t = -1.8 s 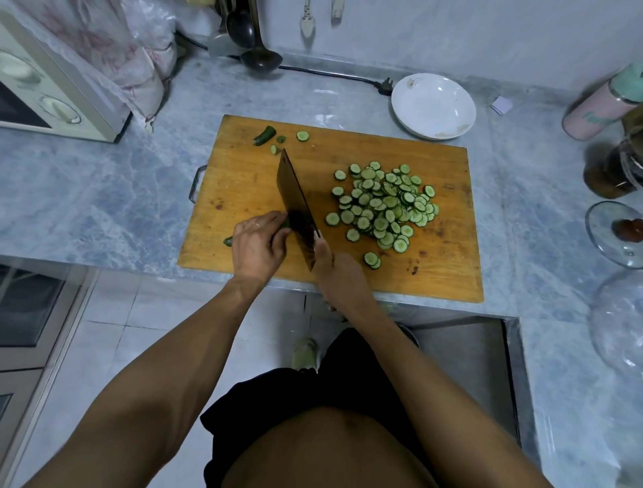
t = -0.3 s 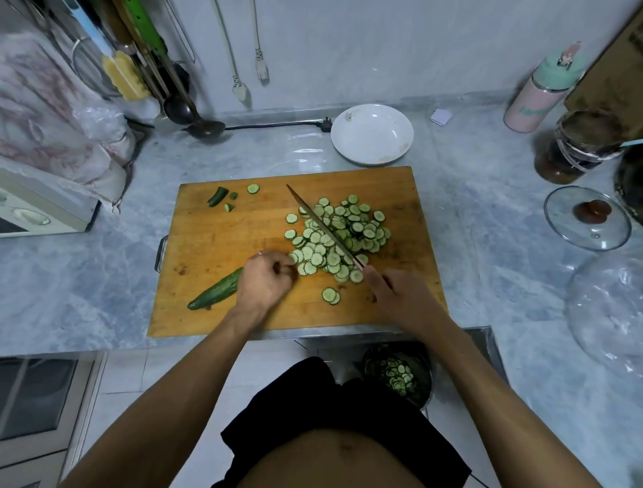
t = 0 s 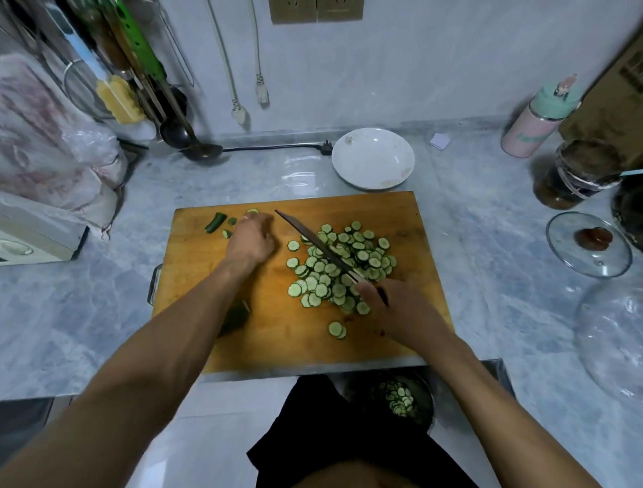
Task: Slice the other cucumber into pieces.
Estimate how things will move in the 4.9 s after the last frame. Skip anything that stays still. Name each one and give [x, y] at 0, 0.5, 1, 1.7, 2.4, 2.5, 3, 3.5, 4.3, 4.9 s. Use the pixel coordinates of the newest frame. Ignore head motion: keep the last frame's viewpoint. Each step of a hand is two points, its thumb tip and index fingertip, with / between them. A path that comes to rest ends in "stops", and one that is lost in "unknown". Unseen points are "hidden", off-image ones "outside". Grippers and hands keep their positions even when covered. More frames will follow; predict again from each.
dark metal cleaver: [327, 252] [335, 248] [327, 270] [342, 282] [339, 279] [332, 293] [335, 293] [343, 266] [303, 285] [296, 281]
green cucumber: [235, 317] [235, 317] [235, 317] [235, 317] [235, 317] [235, 317] [235, 317] [225, 323] [274, 304] [277, 302]
pile of cucumber slices: [342, 266] [342, 266] [342, 266] [342, 266] [342, 266] [342, 266] [353, 255] [364, 249] [352, 257] [352, 257]
round cucumber slice: [252, 212] [295, 245] hidden hidden hidden hidden hidden hidden hidden hidden
left hand: [268, 236]/[272, 221] [288, 255]/[294, 230] [336, 269]/[349, 258] [311, 257]/[328, 241] [274, 300]/[274, 278] [271, 311]/[263, 286] [278, 318]/[275, 291] [264, 314]/[240, 292] [283, 302]/[283, 287] [290, 289]/[282, 283]
right hand: [357, 280]/[377, 310] [362, 280]/[386, 299] [352, 296]/[379, 296] [365, 308]/[390, 320] [378, 302]/[386, 340] [374, 303]/[377, 341] [376, 290]/[384, 327] [377, 269]/[391, 305] [327, 307]/[341, 329] [324, 298]/[329, 342]

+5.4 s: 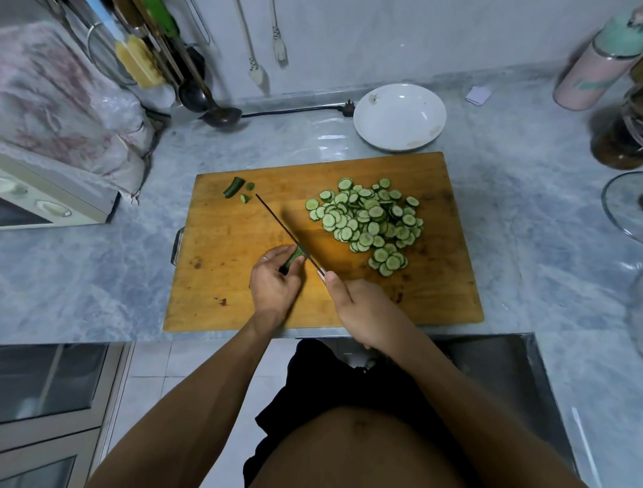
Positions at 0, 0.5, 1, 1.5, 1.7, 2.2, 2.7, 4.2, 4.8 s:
dark metal cleaver: [299, 247] [298, 242] [314, 237] [302, 250] [299, 248] [296, 241] [321, 231] [283, 226] [289, 211]
green cucumber: [285, 267] [285, 269] [287, 271] [288, 271] [286, 274] [285, 271] [286, 273] [270, 251] [275, 238]
left hand: [299, 259]/[298, 250] [301, 263]/[297, 251] [302, 264]/[299, 252] [302, 262]/[298, 253] [300, 263]/[298, 253] [300, 264]/[297, 253] [299, 267]/[296, 254] [285, 244]/[284, 237] [288, 232]/[288, 225]
right hand: [326, 266]/[341, 314] [322, 257]/[335, 305] [335, 255]/[347, 305] [331, 271]/[342, 320] [329, 266]/[340, 316] [318, 258]/[330, 307] [340, 249]/[352, 300] [302, 244]/[315, 295] [302, 224]/[312, 273]

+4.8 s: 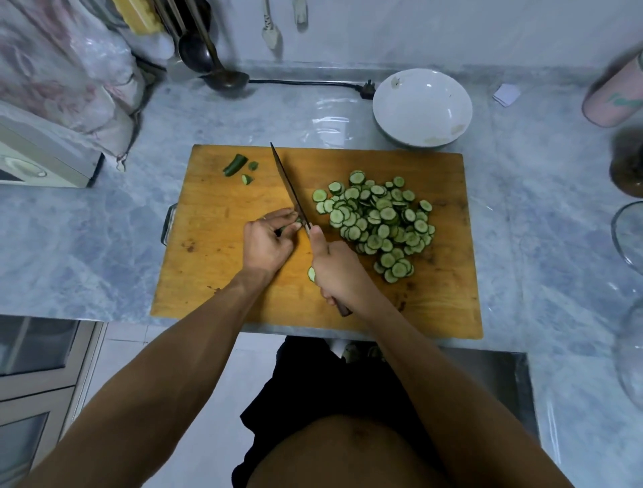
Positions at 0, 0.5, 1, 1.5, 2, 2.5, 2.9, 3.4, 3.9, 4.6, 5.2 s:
dark metal cleaver: [298, 206] [318, 204] [300, 206] [293, 207] [286, 202] [303, 197] [296, 202] [293, 206] [296, 194] [304, 194] [330, 182]
green cucumber: [278, 230] [280, 235] [277, 225] [276, 224] [275, 224] [276, 225] [282, 223] [282, 223] [281, 225] [280, 218] [268, 223]
round cucumber slice: hidden hidden hidden hidden hidden hidden hidden [298, 244] [298, 244] [298, 244] [317, 234]
left hand: [292, 224]/[292, 216] [292, 234]/[293, 220] [292, 223]/[290, 210] [290, 219]/[287, 207] [290, 219]/[287, 210] [289, 224]/[287, 210] [296, 220]/[296, 210] [295, 220]/[295, 208] [294, 221]/[294, 209] [295, 215]/[296, 204] [323, 244]/[319, 228]
right hand: [311, 222]/[318, 276] [334, 217]/[336, 270] [320, 229]/[328, 277] [317, 235]/[321, 283] [306, 225]/[316, 276] [318, 215]/[317, 267] [319, 226]/[325, 276] [315, 233]/[324, 281] [312, 207]/[318, 257] [325, 190]/[323, 240] [355, 193]/[341, 238]

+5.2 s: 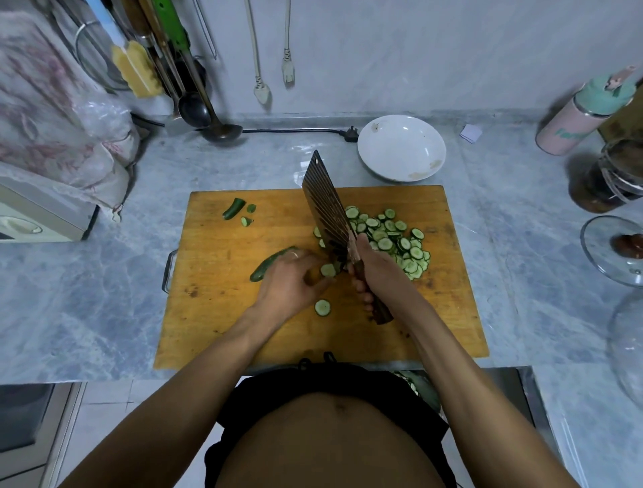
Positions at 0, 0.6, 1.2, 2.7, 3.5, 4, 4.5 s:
dark metal cleaver: [336, 220] [349, 233] [334, 240] [309, 239] [299, 246] [294, 240] [321, 233]
left hand: [329, 279]/[324, 264] [325, 306]/[320, 284] [287, 266]/[287, 252] stops
right hand: [360, 230]/[350, 272] [378, 246]/[371, 295] [361, 256]/[361, 306] [328, 260]/[331, 308] [321, 268]/[332, 313] [308, 258]/[315, 305] [337, 246]/[332, 293]

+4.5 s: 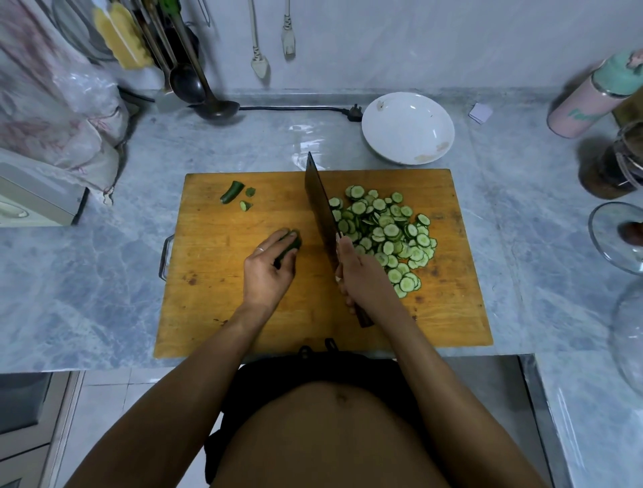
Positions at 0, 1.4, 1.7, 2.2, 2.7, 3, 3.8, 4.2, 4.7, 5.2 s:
dark metal cleaver: [327, 219] [326, 222] [313, 226] [300, 234] [293, 231] [293, 229] [297, 232] [294, 236] [289, 229] [327, 226]
left hand: [293, 252]/[292, 236] [292, 253]/[292, 237] [291, 249]/[292, 236] [292, 247]/[289, 237] [287, 247]/[288, 236] [289, 250]/[289, 238] [284, 249]/[287, 238] [283, 251]/[286, 241] [279, 254]/[286, 242] [285, 255]/[289, 243]
right hand: [343, 233]/[337, 282] [341, 246]/[340, 294] [337, 251]/[338, 302] [325, 260]/[329, 310] [312, 252]/[322, 305] [308, 252]/[313, 299] [323, 259]/[329, 305] [318, 260]/[327, 310] [304, 252]/[310, 297] [344, 248]/[340, 297]

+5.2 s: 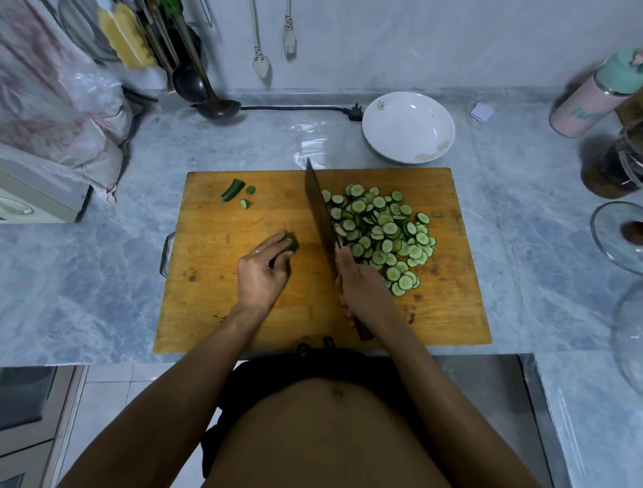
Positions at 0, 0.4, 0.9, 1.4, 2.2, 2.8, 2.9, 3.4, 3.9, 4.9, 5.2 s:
dark metal cleaver: [325, 223] [293, 228] [287, 228] [308, 227] [300, 233] [296, 229] [296, 229] [329, 233] [300, 235] [332, 231] [310, 233]
right hand: [342, 245]/[338, 294] [317, 255]/[324, 303] [307, 247]/[319, 297] [326, 245]/[323, 297] [324, 261]/[331, 311] [315, 251]/[322, 305] [314, 251]/[320, 302] [346, 253]/[343, 301] [323, 258]/[326, 305] [346, 249]/[338, 300] [332, 258]/[333, 306]

